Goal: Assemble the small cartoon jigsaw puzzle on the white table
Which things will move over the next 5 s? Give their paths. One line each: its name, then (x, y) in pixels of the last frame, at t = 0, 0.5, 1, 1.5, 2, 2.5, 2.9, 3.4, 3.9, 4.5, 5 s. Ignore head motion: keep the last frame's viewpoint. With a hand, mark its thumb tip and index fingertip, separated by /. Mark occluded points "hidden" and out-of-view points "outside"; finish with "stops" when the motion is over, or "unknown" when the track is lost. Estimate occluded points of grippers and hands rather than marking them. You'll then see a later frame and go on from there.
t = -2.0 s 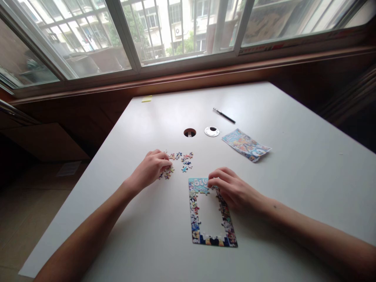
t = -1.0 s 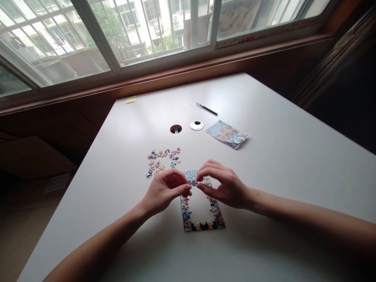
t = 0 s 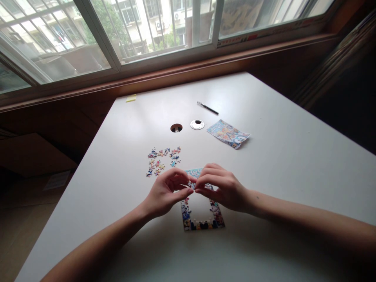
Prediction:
light blue puzzle piece: (188, 186) (192, 185) (193, 186) (193, 185) (201, 180) (201, 182) stops
left hand: (193, 192)/(189, 183) (189, 186)/(189, 174) (189, 184)/(187, 177) (189, 185)/(190, 181) (188, 198)/(197, 187) (189, 200)/(197, 186) (192, 202)/(200, 182) (193, 204)/(200, 182) (194, 206)/(201, 182) (193, 207)/(199, 178) (186, 189)/(194, 184)
right hand: (197, 190)/(198, 190) (200, 186)/(196, 182) (200, 187)/(197, 186) (201, 184)/(198, 184) (209, 178)/(210, 180) (208, 179)/(209, 181) (207, 179)/(209, 181) (213, 172)/(206, 177) (209, 176)/(205, 181) (215, 164)/(210, 168) (212, 176)/(203, 181)

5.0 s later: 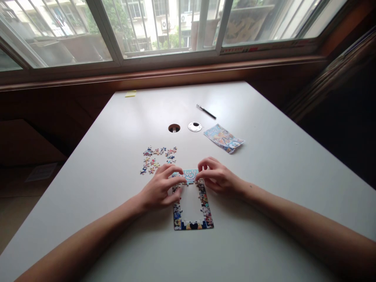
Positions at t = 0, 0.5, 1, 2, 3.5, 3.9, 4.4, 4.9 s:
yellow puzzle piece: hidden (153, 165) (153, 165) (146, 159) (180, 176) (186, 185) (184, 185) (182, 186)
left hand: (179, 189)/(188, 184) (179, 190)/(184, 180) (140, 164)/(140, 162) (144, 161)/(147, 158) (178, 180)/(180, 179) (181, 187)/(186, 186) (179, 187)/(183, 183) (171, 190)/(181, 190)
right hand: (205, 177)/(196, 181) (206, 178)/(197, 182) (212, 171)/(208, 171) (215, 172)/(208, 172) (189, 183)/(183, 170) (189, 187)/(186, 183) (189, 186)/(187, 181) (187, 186)/(187, 185)

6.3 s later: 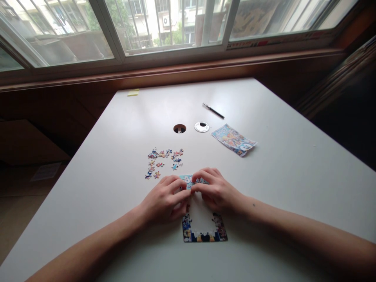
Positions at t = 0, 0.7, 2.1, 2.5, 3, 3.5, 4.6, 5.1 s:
left hand: (183, 200)/(191, 195) (185, 202)/(190, 196) (184, 202)/(190, 196) (184, 201)/(190, 196) (185, 202)/(190, 197) (185, 202)/(188, 196) (180, 197)/(184, 195) (178, 200)/(180, 202)
right hand: (205, 191)/(193, 192) (206, 192)/(193, 192) (206, 192)/(193, 192) (206, 192)/(193, 193) (207, 183)/(200, 186) (211, 177)/(207, 178) (211, 176)/(208, 175) (214, 177)/(208, 174)

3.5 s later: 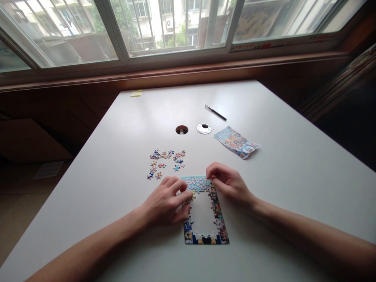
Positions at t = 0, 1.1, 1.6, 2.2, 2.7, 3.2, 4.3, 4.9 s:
left hand: (187, 204)/(190, 197) (181, 198)/(185, 196) (180, 202)/(181, 203) (148, 153)/(152, 152) (153, 156)/(154, 154) (148, 158)/(149, 158) (166, 168)/(168, 169) (157, 159)/(163, 155)
right hand: (213, 179)/(209, 180) (213, 178)/(210, 177) (216, 179)/(210, 176) (215, 178)/(211, 175) stops

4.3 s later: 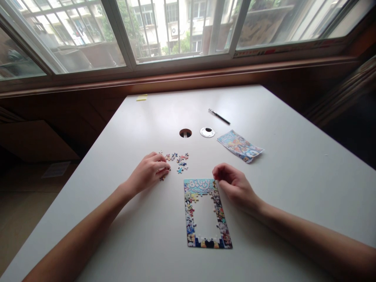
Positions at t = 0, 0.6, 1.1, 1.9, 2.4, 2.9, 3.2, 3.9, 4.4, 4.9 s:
navy and white puzzle piece: (154, 178) (154, 178) (154, 178) hidden hidden hidden hidden hidden (155, 177) (160, 183)
left hand: (169, 170)/(171, 171) (161, 161)/(167, 157) (160, 159)/(162, 161) (169, 170)/(177, 164) (178, 182)/(187, 166) (174, 176)/(180, 167) (171, 176)/(178, 174) (164, 170)/(169, 172) (157, 174)/(161, 170) (160, 172)/(159, 168)

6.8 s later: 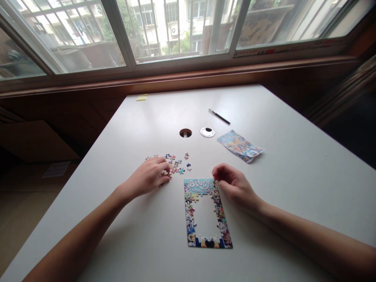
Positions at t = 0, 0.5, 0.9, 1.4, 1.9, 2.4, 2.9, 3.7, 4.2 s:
red puzzle piece: (173, 171) (175, 172) (176, 174) (196, 188) (200, 194) (203, 186) (203, 197) stops
left hand: (169, 177)/(168, 175) (172, 174)/(173, 176) (169, 175)/(179, 177) (194, 188)/(192, 184) (198, 200)/(193, 194) (188, 190)/(188, 188) (188, 204)/(200, 204) (189, 204)/(200, 203) (190, 205)/(203, 200)
right hand: (221, 183)/(216, 178) (221, 183)/(216, 178) (221, 183)/(216, 178) (213, 190)/(211, 186) (206, 197)/(206, 195) (210, 188)/(210, 189) (210, 197)/(210, 198) stops

